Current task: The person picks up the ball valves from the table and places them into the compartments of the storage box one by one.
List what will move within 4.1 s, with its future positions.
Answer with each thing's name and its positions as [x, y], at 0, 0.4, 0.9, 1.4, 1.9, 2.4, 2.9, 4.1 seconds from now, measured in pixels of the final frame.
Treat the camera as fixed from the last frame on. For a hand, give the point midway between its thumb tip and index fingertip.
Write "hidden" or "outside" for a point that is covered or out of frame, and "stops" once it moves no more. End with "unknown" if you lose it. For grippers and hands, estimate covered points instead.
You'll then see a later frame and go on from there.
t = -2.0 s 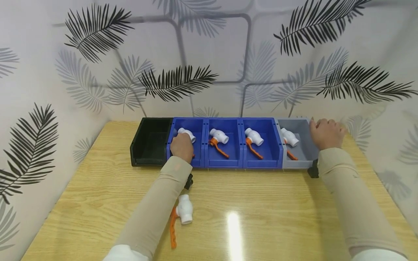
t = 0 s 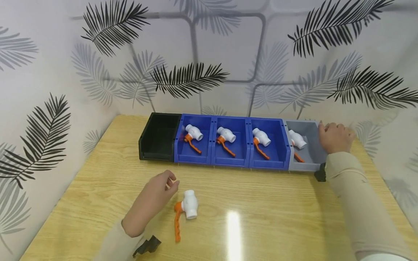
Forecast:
left hand: [181, 178] [179, 187] [181, 196] [184, 199] [183, 203] [183, 204] [184, 204] [184, 200]

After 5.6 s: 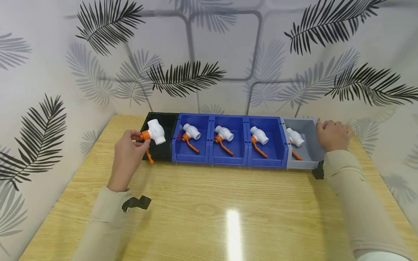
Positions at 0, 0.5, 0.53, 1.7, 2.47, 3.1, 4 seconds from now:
white ball valve with orange handle: [153, 133] [157, 127] [157, 127] [161, 130] stops
left hand: [152, 137] [156, 131] [156, 131] [161, 131] [162, 133] stops

